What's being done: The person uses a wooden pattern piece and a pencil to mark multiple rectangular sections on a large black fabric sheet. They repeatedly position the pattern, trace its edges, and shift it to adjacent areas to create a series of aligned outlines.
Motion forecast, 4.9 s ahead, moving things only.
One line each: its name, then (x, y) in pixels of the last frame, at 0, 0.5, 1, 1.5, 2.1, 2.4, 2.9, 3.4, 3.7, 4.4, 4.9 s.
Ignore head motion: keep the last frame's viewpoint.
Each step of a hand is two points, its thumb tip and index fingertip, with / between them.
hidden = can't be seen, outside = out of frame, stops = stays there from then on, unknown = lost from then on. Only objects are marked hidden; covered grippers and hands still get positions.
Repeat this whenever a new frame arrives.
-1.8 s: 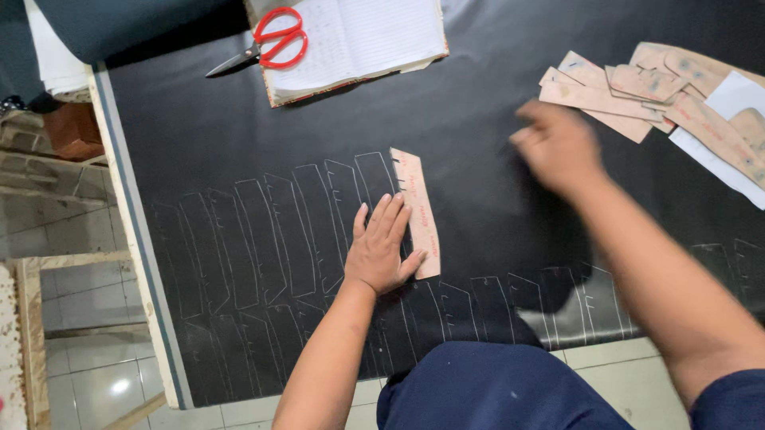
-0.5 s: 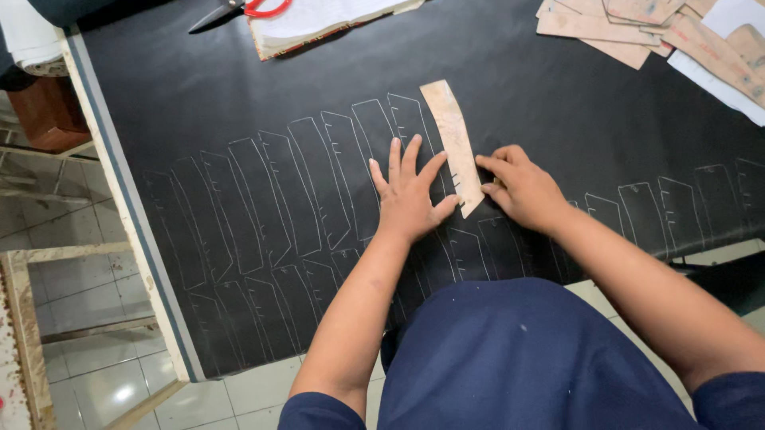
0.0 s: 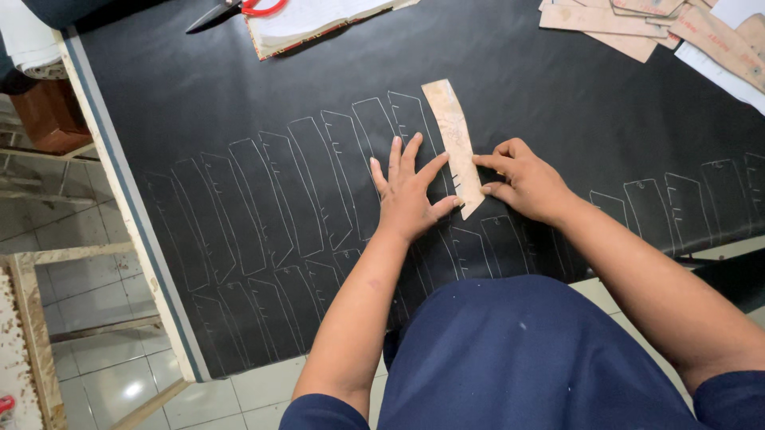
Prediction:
left hand: (458, 206)/(446, 157) (458, 206)/(446, 159) (458, 206)/(446, 159) (456, 202)/(449, 161) (458, 201)/(449, 158) (460, 209)/(458, 171) (482, 205)/(463, 182) (479, 198)/(473, 182) (480, 191)/(475, 182) (469, 190)/(470, 175) (456, 185)/(466, 179)
right hand: (485, 191)/(475, 159) (484, 191)/(475, 160) (483, 191)/(474, 160) (483, 192)/(475, 159) (482, 189)/(474, 158) (481, 184)/(472, 159) (446, 163)/(452, 161) (437, 121)/(443, 117) (426, 79)/(428, 76) (467, 105)/(469, 102) (500, 199)/(499, 194)

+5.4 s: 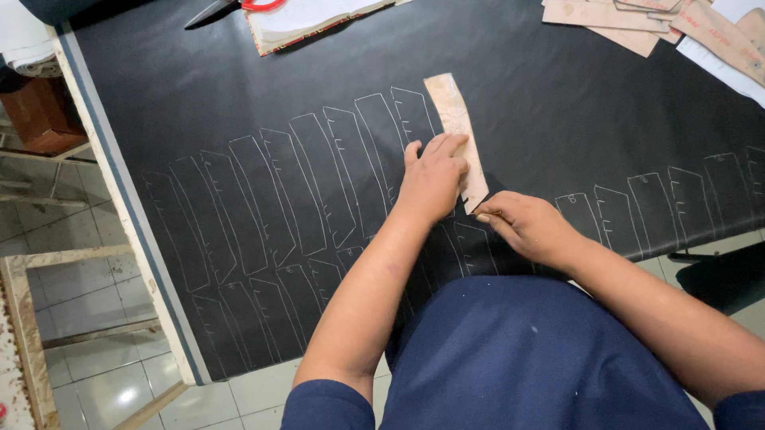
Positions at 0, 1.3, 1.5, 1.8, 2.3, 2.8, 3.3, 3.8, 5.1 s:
notched tan pattern strip: (461, 140) (462, 140) (461, 141) (461, 142) (539, 140) (492, 135) stops
thin yellowish pencil: (483, 213) (471, 178) (468, 168) (505, 161) (542, 178) (531, 149) (528, 158) (525, 158) hidden
left hand: (461, 182)/(462, 177) (444, 165)/(457, 168) (440, 166)/(456, 169) (443, 175)/(454, 160) (477, 164)/(481, 153) (489, 186)/(479, 138) (489, 183)/(478, 139) (489, 184)/(478, 141) (505, 185)/(491, 154)
right hand: (482, 219)/(479, 212) (472, 182)/(471, 177) (472, 174)/(472, 168) (501, 163)/(492, 164) (536, 152)/(514, 171) (508, 160)/(516, 148) (513, 165)/(510, 146) (513, 169)/(510, 148) (509, 134)/(505, 130)

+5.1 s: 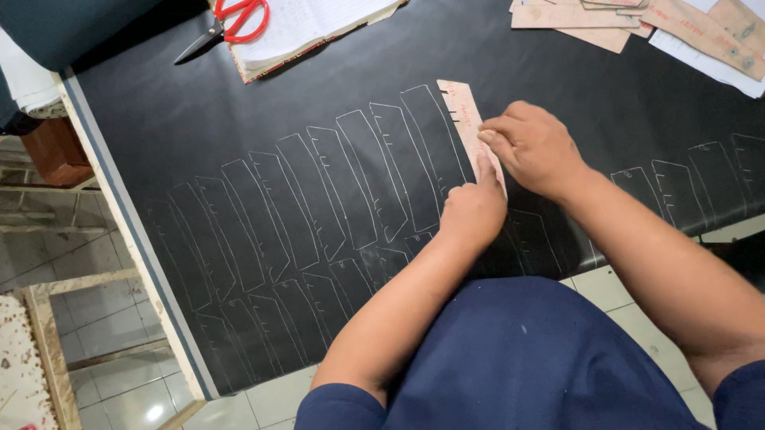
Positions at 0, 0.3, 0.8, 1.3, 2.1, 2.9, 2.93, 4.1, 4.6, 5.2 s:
thin yellowish pencil: hidden hidden (461, 112) hidden hidden (479, 82) (479, 83) (504, 212) (481, 163) (509, 135)
left hand: (494, 188)/(479, 158) (496, 193)/(487, 182) (495, 186)/(491, 154) (498, 187)/(495, 168) (500, 189)/(498, 172) (495, 191)/(496, 172) (495, 190)/(496, 172) (471, 161)/(485, 153) (461, 166)/(477, 161) (477, 182)/(455, 129)
right hand: (489, 138)/(487, 135) (467, 158)/(473, 157) (464, 112)/(467, 110) (461, 103)/(464, 101) (456, 81)/(459, 80) (481, 78)/(482, 75) (481, 82)/(483, 79) (503, 219)/(499, 210) (485, 169)/(485, 163) (496, 139)/(494, 135)

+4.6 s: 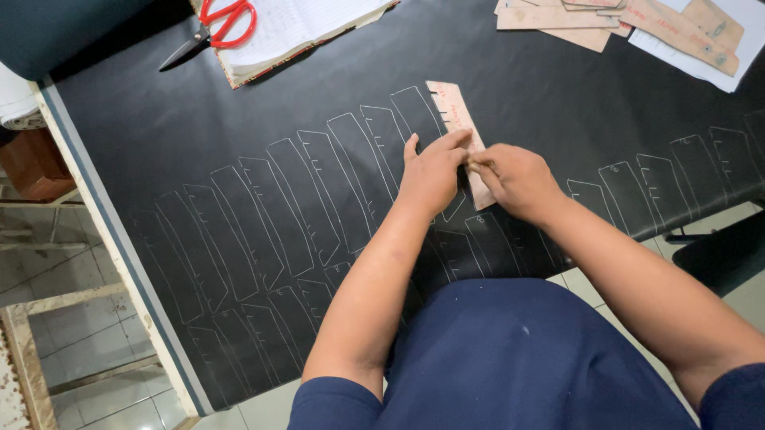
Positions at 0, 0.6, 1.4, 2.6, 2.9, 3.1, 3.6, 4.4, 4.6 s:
notched tan pattern strip: (467, 145) (464, 134) (494, 129) stops
thin yellowish pencil: (472, 162) (498, 135) hidden hidden hidden hidden hidden hidden hidden
left hand: (452, 166)/(468, 161) (469, 182)/(445, 130) (498, 188)/(479, 137) (497, 186)/(476, 135) (496, 185)/(477, 135) (497, 184)/(478, 134) (509, 179)/(488, 151) (517, 173)/(506, 153) (515, 171)/(505, 155)
right hand: (476, 168)/(476, 163) (485, 139)/(484, 135) (520, 144)/(517, 120) (518, 169)/(504, 132) (518, 168)/(505, 133) (518, 168)/(505, 133) (511, 122)/(508, 120) (466, 95)/(469, 89) (456, 68)/(457, 64)

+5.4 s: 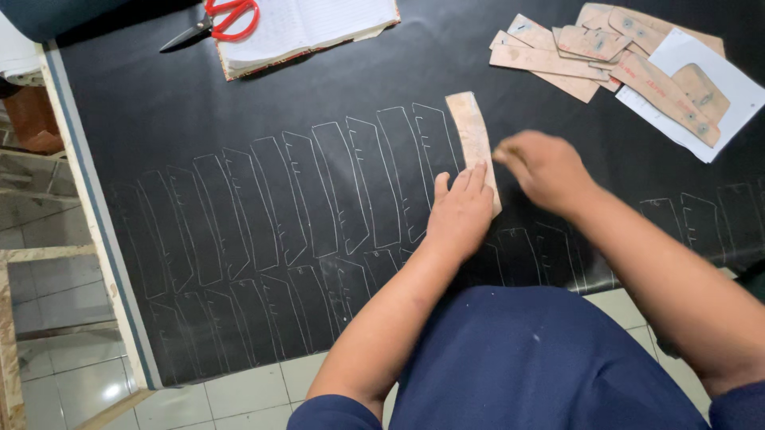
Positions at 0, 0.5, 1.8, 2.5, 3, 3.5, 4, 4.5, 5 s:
notched tan pattern strip: (477, 156) (476, 155) (476, 157) (477, 157) (480, 156) (514, 174) (503, 152) stops
thin yellowish pencil: (498, 155) (510, 210) (486, 196) (481, 183) (531, 210) (576, 235) hidden hidden hidden
left hand: (485, 201)/(483, 191) (472, 191)/(479, 187) (462, 180)/(476, 183) (457, 183)/(477, 180) (480, 187)/(460, 171) (495, 172)/(507, 151) (498, 198)/(489, 150) stops
right hand: (500, 157)/(502, 152) (515, 214)/(515, 209) (489, 201)/(488, 195) (482, 190)/(481, 183) (513, 195)/(497, 198) (539, 194)/(530, 196) (520, 181)/(525, 165) (524, 190)/(524, 169) (523, 192)/(523, 169)

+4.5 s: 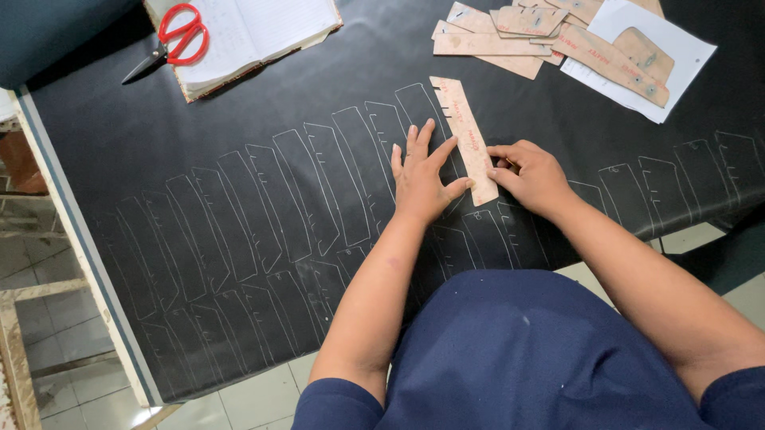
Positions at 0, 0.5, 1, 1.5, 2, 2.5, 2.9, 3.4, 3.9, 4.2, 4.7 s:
thin yellowish pencil: hidden hidden hidden hidden hidden (452, 111) (468, 106) (461, 95) (450, 90) (449, 90) (448, 81)
left hand: (469, 187)/(454, 141) (469, 186)/(454, 141) (469, 185)/(467, 154) (468, 187)/(465, 155) (490, 182)/(474, 163) (485, 180)/(480, 158) (477, 177)/(477, 144) (477, 171)/(476, 143) (478, 170)/(476, 155) stops
right hand: (492, 173)/(490, 152) (491, 175)/(489, 153) (489, 176)/(488, 154) (492, 174)/(488, 154) (460, 144)/(463, 143) (453, 107)/(457, 103) (461, 112)/(465, 111) (454, 102)/(458, 101) (449, 93)/(452, 91) (449, 94)/(452, 92) (446, 86)/(448, 83)

